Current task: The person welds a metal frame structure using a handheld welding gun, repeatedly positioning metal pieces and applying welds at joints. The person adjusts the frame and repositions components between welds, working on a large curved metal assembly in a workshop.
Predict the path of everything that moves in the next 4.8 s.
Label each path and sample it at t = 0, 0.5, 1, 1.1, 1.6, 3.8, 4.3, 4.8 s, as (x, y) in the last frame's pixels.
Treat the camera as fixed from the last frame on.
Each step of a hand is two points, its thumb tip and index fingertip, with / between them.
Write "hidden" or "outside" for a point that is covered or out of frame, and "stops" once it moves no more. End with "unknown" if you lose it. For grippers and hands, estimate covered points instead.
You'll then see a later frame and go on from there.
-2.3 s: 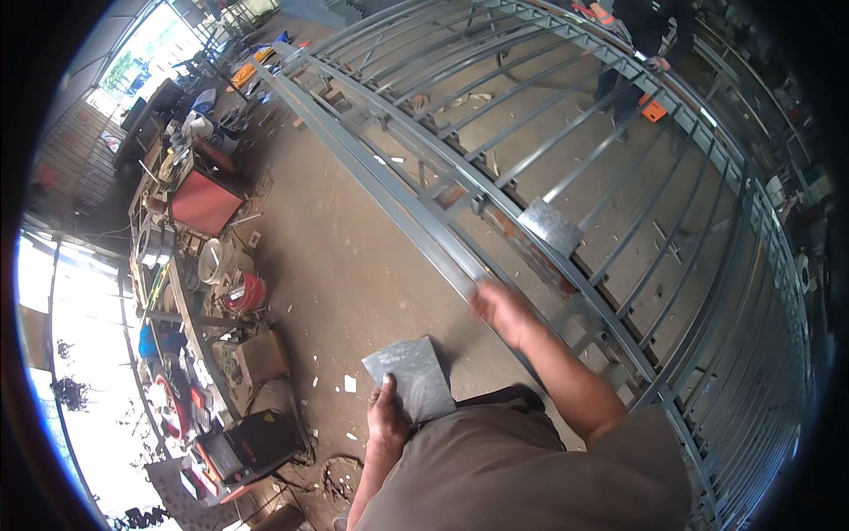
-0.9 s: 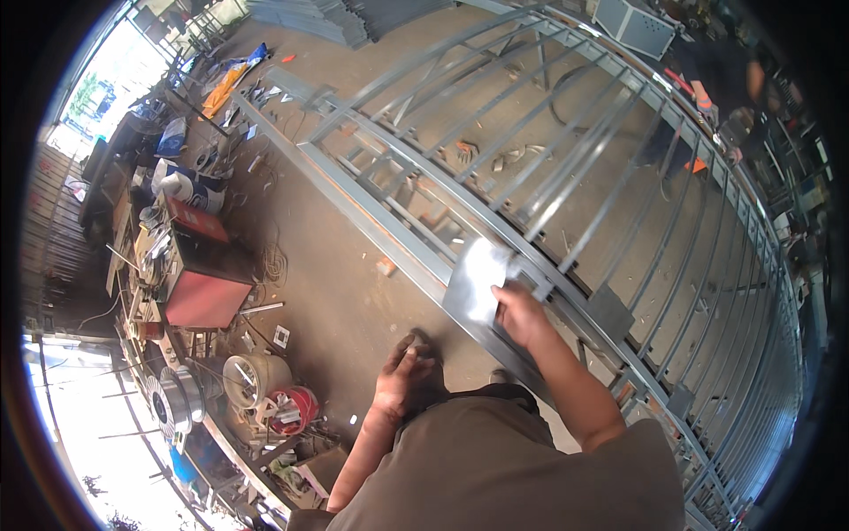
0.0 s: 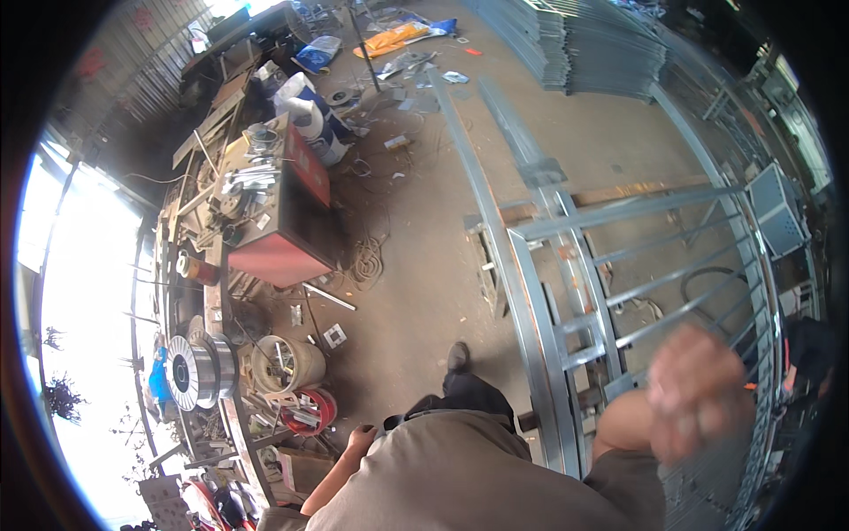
left hand: (377, 426)/(374, 422) (373, 358)/(373, 357) (359, 343)/(360, 344) (357, 342)/(358, 343) (362, 325)/(364, 326) (462, 338)/(458, 339) (473, 377)/(465, 371) (488, 376)/(484, 372)
right hand: (662, 405)/(666, 402) (471, 226)/(417, 115) (219, 145)/(274, 135) (216, 151)/(264, 144) (168, 252)/(205, 241) unknown

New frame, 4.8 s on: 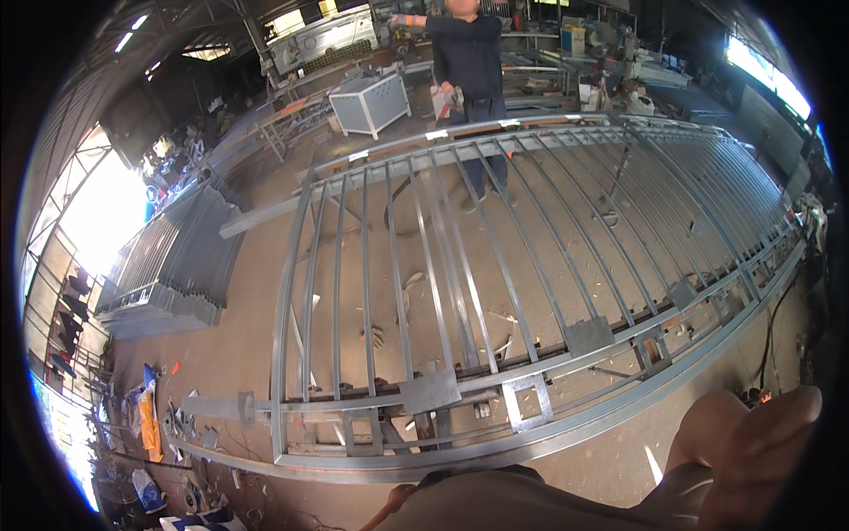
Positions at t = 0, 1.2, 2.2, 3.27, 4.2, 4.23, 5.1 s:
left hand: (419, 486)/(419, 485) (415, 486)/(417, 485) (189, 432)/(177, 428) (275, 424)/(259, 412) (420, 488)/(421, 483) (420, 488)/(421, 483) (412, 503)/(416, 495)
right hand: (704, 520)/(726, 503) outside (489, 446)/(480, 440) (473, 455)/(465, 449) (499, 472)/(499, 465) stops

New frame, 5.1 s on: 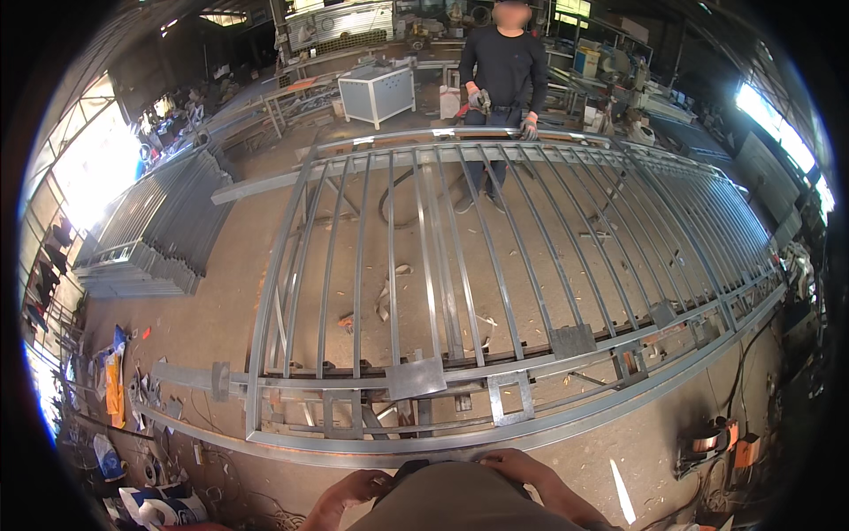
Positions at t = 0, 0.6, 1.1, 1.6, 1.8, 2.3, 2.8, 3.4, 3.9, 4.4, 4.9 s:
left hand: (390, 490)/(393, 483) (376, 529)/(378, 525) (376, 509)/(377, 505) (370, 509)/(371, 505) (354, 516)/(356, 512) (332, 509)/(334, 504) outside/(391, 530) outside outside outside outside
right hand: (481, 463)/(479, 462) (533, 500)/(535, 497) (529, 494)/(530, 491) (527, 524)/(527, 521) outside outside outside outside outside outside outside

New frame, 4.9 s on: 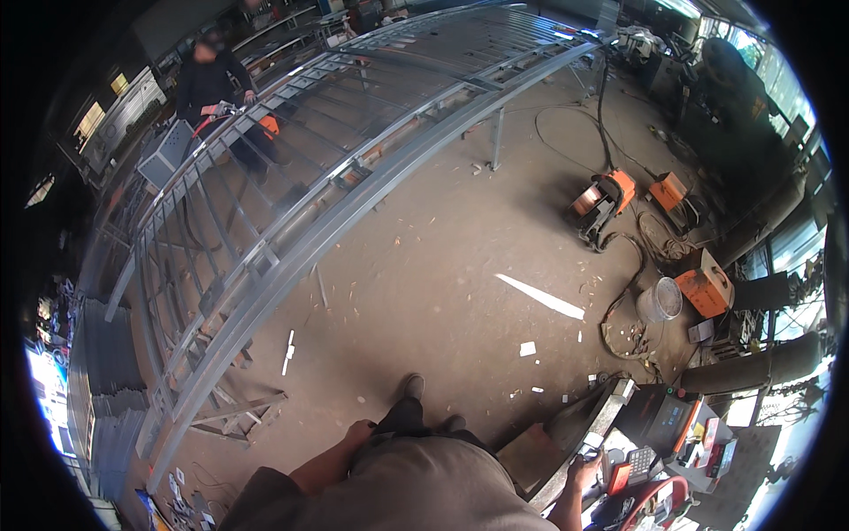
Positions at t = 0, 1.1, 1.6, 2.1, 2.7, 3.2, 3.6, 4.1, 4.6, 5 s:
metal tube jig with crossbars: outside outside outside outside outside (677, 297) (576, 144) (522, 50) (563, 49) (569, 41)
left hand: (380, 428)/(376, 428) (368, 407)/(368, 405) (372, 402)/(371, 400) (389, 368)/(388, 365) (460, 401)/(459, 395) (562, 294)/(570, 260) (551, 173)/(545, 155) (534, 58)/(523, 59) (557, 44)/(556, 47) (564, 38)/(563, 41)
right hand: (580, 457)/(602, 449) (541, 472)/(538, 480) (491, 475)/(482, 481) outside outside (692, 330)/(686, 333) (609, 143)/(590, 154) (604, 65)/(600, 65) (599, 9)/(598, 6) (607, 9)/(605, 5)

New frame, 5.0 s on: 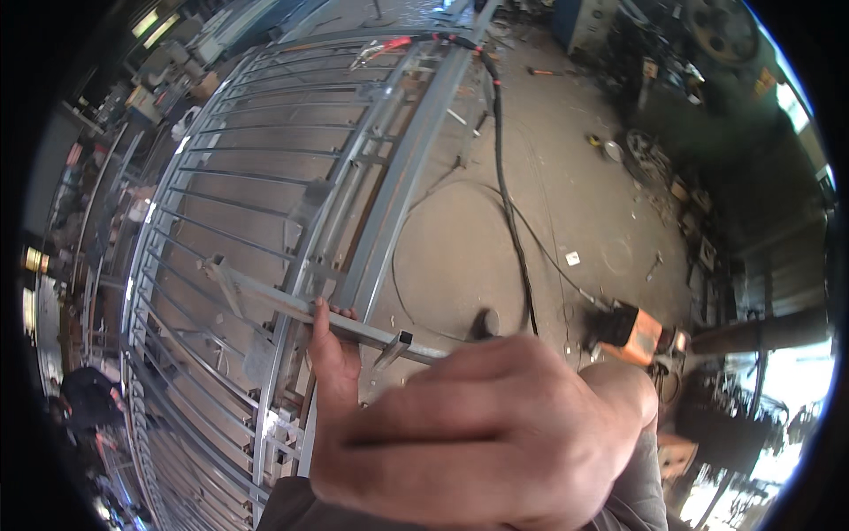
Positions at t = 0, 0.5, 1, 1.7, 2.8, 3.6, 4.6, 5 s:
metal tube jig with crossbars: (334, 321) (350, 177) (328, 141) (324, 104) (343, 113) (330, 112) stops
square metal plate: (375, 94) (375, 94) (374, 100) (410, 59) (339, 43) (317, 53) (276, 108) (278, 110)
left hand: (318, 299)/(322, 302) (341, 158)/(344, 166) (318, 128)/(315, 136) (309, 88)/(301, 98) (329, 101)/(316, 117) (320, 92)/(304, 107) (269, 112)/(271, 115) (270, 111)/(273, 114)
right hand: (361, 479)/(307, 470) (443, 75)/(395, 60) (394, 97)/(404, 93) (434, 53)/(428, 60) (363, 36)/(353, 45) (334, 42)/(329, 51) (279, 98)/(280, 104) (282, 102)/(283, 106)

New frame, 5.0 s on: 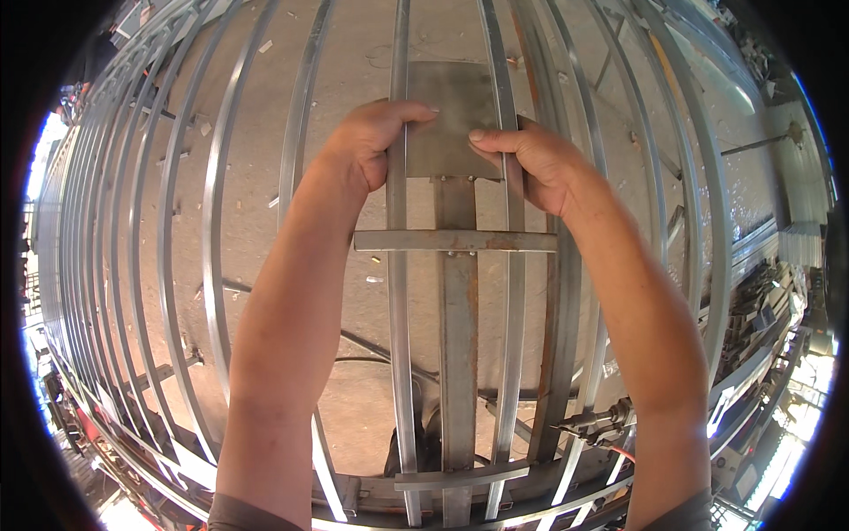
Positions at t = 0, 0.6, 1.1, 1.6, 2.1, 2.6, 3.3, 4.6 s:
square metal plate: (454, 119) (437, 107) (453, 123) (455, 121) (453, 127) (441, 138) stops
welding gun with red-taped handle: (610, 422) (610, 422) (642, 414) (640, 330) (591, 146) (548, 141) (553, 143) (537, 140)
left hand: (431, 105)/(435, 112) (411, 83)/(415, 87) (429, 109)/(427, 111) (432, 113)/(423, 115) (431, 114)/(430, 117) (430, 117)/(440, 116) stops
right hand: (476, 134)/(475, 130) (686, 405)/(704, 390) (631, 449)/(640, 426) (735, 499)/(761, 444) (590, 141)/(568, 131) (545, 136)/(525, 133) (552, 142)/(532, 138) (528, 145)/(516, 136)

